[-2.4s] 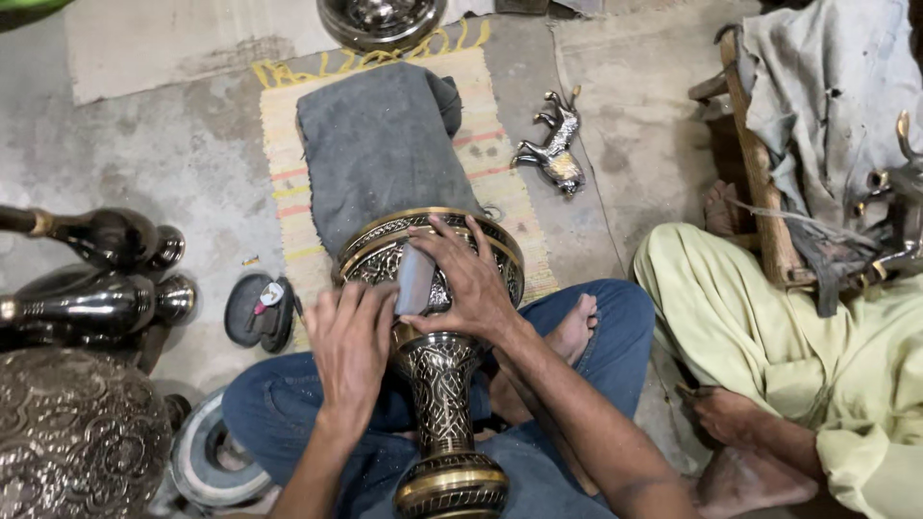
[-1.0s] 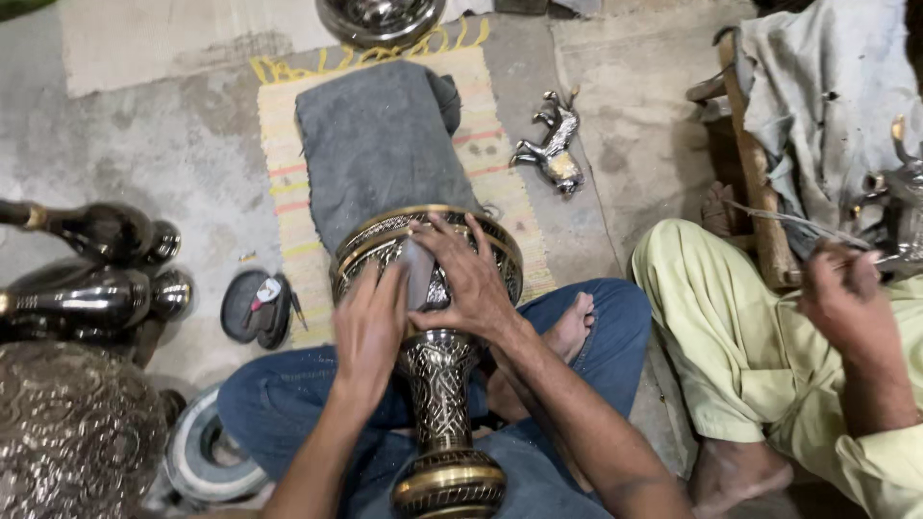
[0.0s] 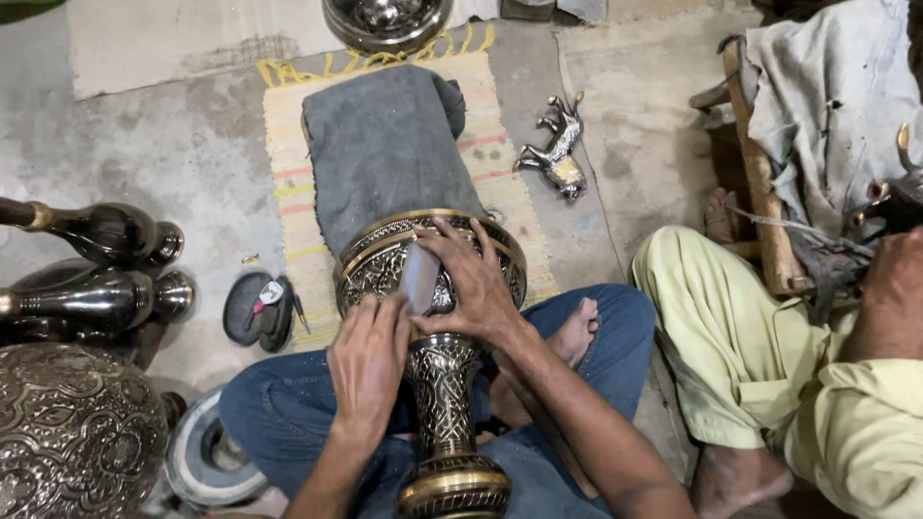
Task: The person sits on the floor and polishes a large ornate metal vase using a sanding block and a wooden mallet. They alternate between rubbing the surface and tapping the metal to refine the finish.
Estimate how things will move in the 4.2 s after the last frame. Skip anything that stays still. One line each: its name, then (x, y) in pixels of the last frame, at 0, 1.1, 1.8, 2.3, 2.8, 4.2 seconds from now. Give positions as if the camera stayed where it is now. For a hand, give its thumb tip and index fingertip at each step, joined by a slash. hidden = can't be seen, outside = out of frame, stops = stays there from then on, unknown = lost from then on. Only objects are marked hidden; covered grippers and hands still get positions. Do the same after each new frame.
grey rectangular sanding block: (418, 278) (422, 281) (400, 170) stops
wooden mallet stick: (565, 444) (565, 444) (565, 444) (565, 444) (578, 388) (540, 227)
small dark metal chisel: hidden hidden (325, 360) (367, 288) (398, 238) (470, 236)
ornate engraved vase with gold bands: (438, 326) (442, 329) (443, 328) (437, 324) (440, 335) (440, 346)
left hand: (409, 293)/(401, 280) (409, 300)/(402, 285) (349, 342)/(343, 331) (392, 286)/(386, 268) (413, 256)/(409, 233) (473, 256)/(472, 226)
right hand: (411, 318)/(424, 235) (415, 319)/(427, 237) (392, 200)/(407, 131) (522, 320)/(542, 294) (572, 383)/(582, 347) (537, 261)/(541, 223)

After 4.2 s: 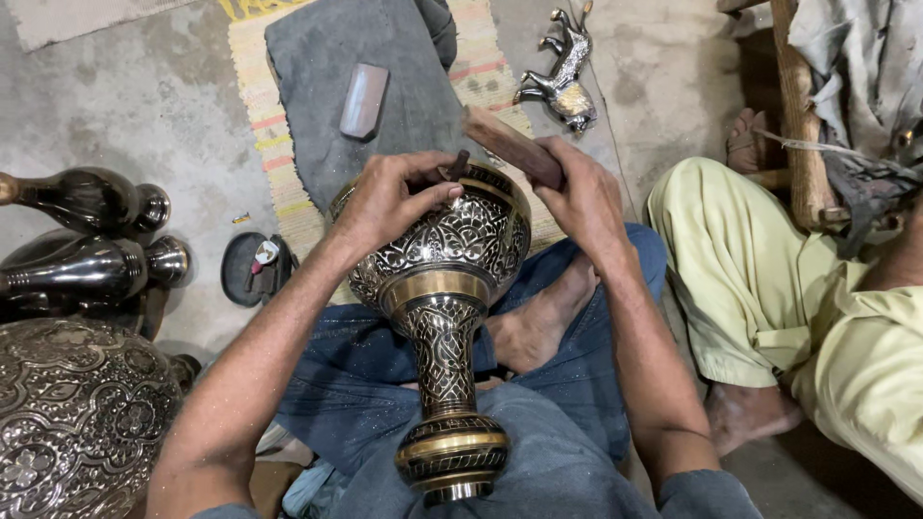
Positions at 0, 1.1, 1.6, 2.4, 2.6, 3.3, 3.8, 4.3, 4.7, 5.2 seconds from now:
wooden mallet stick: (525, 154) (547, 122) (525, 162) (560, 130) (556, 173) (493, 129) (492, 133) (497, 117) (494, 124) (492, 136)
small dark metal chisel: (456, 167) (456, 159) (457, 171) (468, 173) (465, 175) (435, 163) stops
left hand: (460, 191)/(458, 156) (452, 189)/(453, 157) (459, 189)/(456, 156) (460, 199)/(466, 168) (464, 196)/(468, 164) (441, 184)/(433, 154) stops
right hand: (535, 190)/(539, 145) (536, 184)/(550, 156) (538, 189)/(554, 158) (540, 193)/(553, 158) (541, 201)/(553, 166) (516, 149)/(517, 123) (516, 147)/(515, 116) (506, 147)/(506, 109) (507, 151)/(510, 116) (517, 160)/(520, 126)

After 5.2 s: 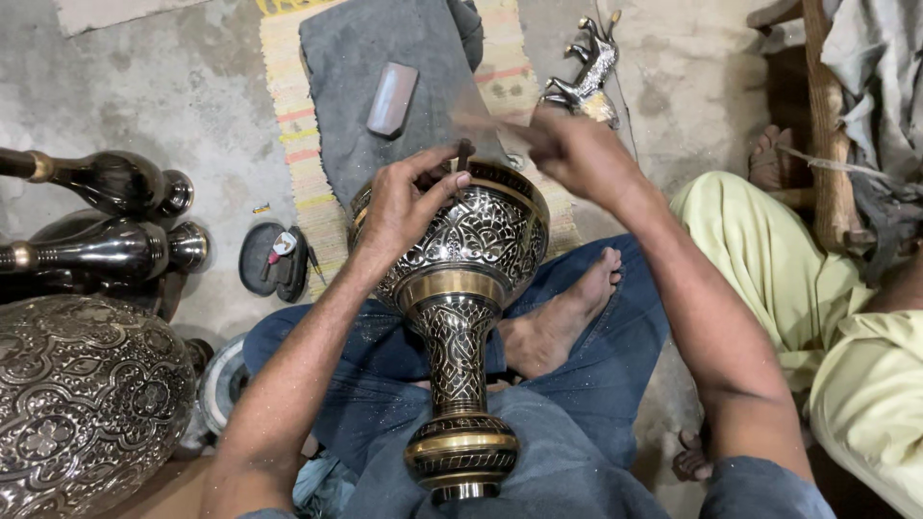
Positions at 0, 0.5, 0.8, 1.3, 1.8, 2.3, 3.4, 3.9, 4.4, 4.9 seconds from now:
wooden mallet stick: (516, 137) (516, 140) (508, 104) (509, 71) (505, 121) (504, 84) (488, 101) (478, 75) (479, 113) (477, 108)
small dark metal chisel: (461, 157) (462, 165) (448, 149) (445, 148) (449, 151) (449, 146) (429, 155) (430, 150) (433, 154) (436, 155)
left hand: (465, 183)/(458, 152) (465, 191)/(458, 165) (452, 173)/(445, 148) (454, 171)/(446, 142) (454, 171)/(443, 147) (456, 169)/(445, 143) (442, 177)/(433, 156) stops
right hand: (539, 163)/(543, 129) (538, 158)/(538, 119) (518, 134)/(520, 101) (521, 125)/(520, 86) (525, 133)/(521, 102) (520, 134)/(517, 95) (504, 108)/(487, 73) (497, 116)/(490, 83) (506, 127)/(500, 100) (499, 131)/(498, 99)

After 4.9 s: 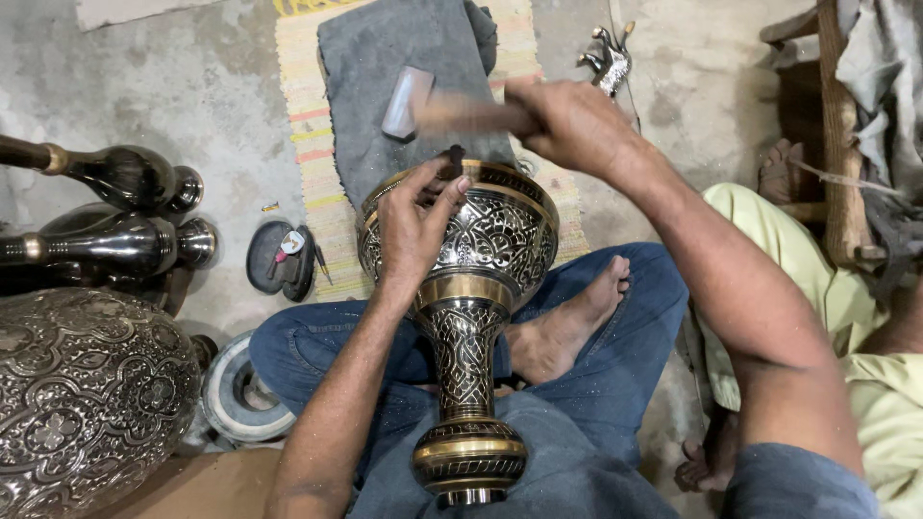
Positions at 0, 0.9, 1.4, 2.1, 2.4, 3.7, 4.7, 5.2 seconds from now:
wooden mallet stick: (499, 117) (505, 105) (502, 127) (492, 115) (494, 122) (542, 178) (595, 155) (587, 155)
small dark metal chisel: (456, 161) (442, 172) (442, 177) (443, 168) (447, 166) (445, 155) (498, 163) (498, 163)
left hand: (464, 182)/(452, 161) (458, 189)/(446, 178) (456, 188)/(446, 185) (457, 187)/(448, 171) (459, 188)/(444, 163) (453, 170)/(450, 151) (491, 188)/(497, 156) (491, 190)/(499, 161)
right hand: (520, 140)/(521, 108) (531, 105)/(519, 81) (517, 123)/(516, 102) (509, 133)/(514, 106) (514, 136)/(508, 111) (564, 207)/(571, 178) (571, 180)/(587, 159) (567, 198)/(583, 166)

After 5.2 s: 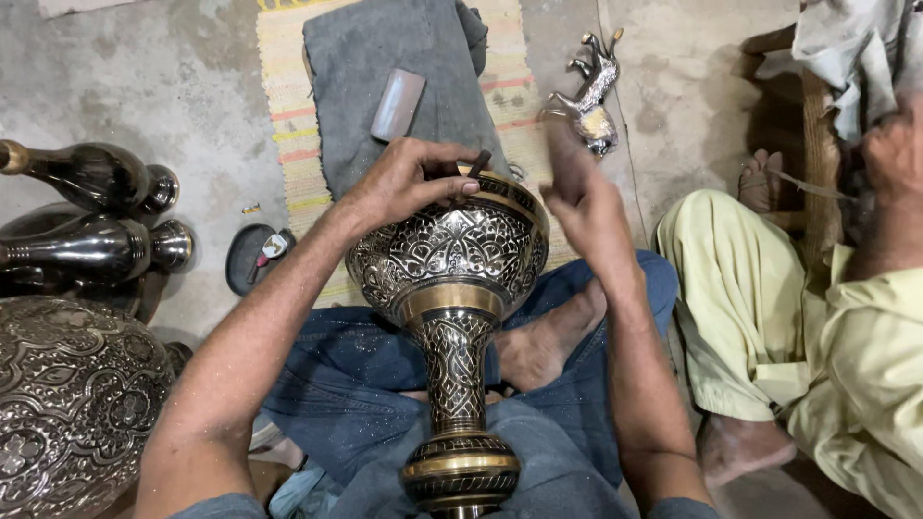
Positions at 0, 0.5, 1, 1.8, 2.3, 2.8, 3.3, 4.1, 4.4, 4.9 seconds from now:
wooden mallet stick: (567, 159) (543, 176) (575, 145) (592, 163) (571, 196) (558, 170) (465, 82) (470, 89) (452, 70) (477, 99)
small dark metal chisel: (477, 166) (479, 169) (483, 166) (481, 161) (493, 181) (452, 171) (413, 162) stops
left hand: (471, 193)/(478, 163) (472, 192)/(483, 161) (474, 192)/(483, 161) (474, 187)/(481, 156) (479, 201)/(492, 171) (462, 162)/(464, 137) (431, 174)/(417, 165) (428, 174)/(419, 162) stops
right hand: (547, 201)/(563, 169) (553, 202)/(572, 175) (554, 202)/(573, 179) (568, 191)/(594, 158) (562, 216)/(584, 198) (566, 216)/(581, 179) (494, 91)/(493, 72) (493, 93)/(489, 77) (485, 109)/(471, 65) (498, 103)/(485, 79)

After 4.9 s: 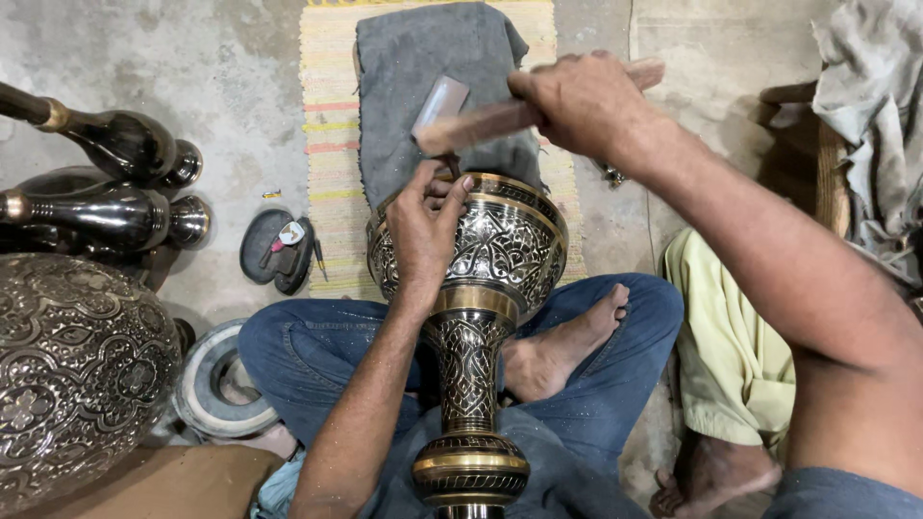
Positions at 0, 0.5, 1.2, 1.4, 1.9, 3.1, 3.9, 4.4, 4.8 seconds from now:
wooden mallet stick: (516, 114) (524, 114) (507, 103) (500, 97) (495, 70) (571, 194) (604, 180) (566, 200) (606, 175)
small dark metal chisel: (453, 167) (453, 171) (443, 167) (442, 164) (442, 164) (513, 185) (506, 181) (505, 191) (508, 188)
left hand: (466, 180)/(456, 167) (468, 181)/(455, 180) (459, 183)/(446, 168) (456, 182)/(443, 166) (457, 184)/(444, 162) (506, 210)/(515, 176) (498, 207)/(505, 177) (499, 211)/(510, 181) (499, 213)/(508, 184)
right hand: (536, 120)/(526, 96) (546, 111)/(539, 91) (523, 110)/(518, 90) (518, 101)/(514, 81) (521, 98)/(516, 70) (580, 233)/(591, 195) (583, 219)/(603, 188) (577, 222)/(597, 185) (578, 219)/(602, 180)

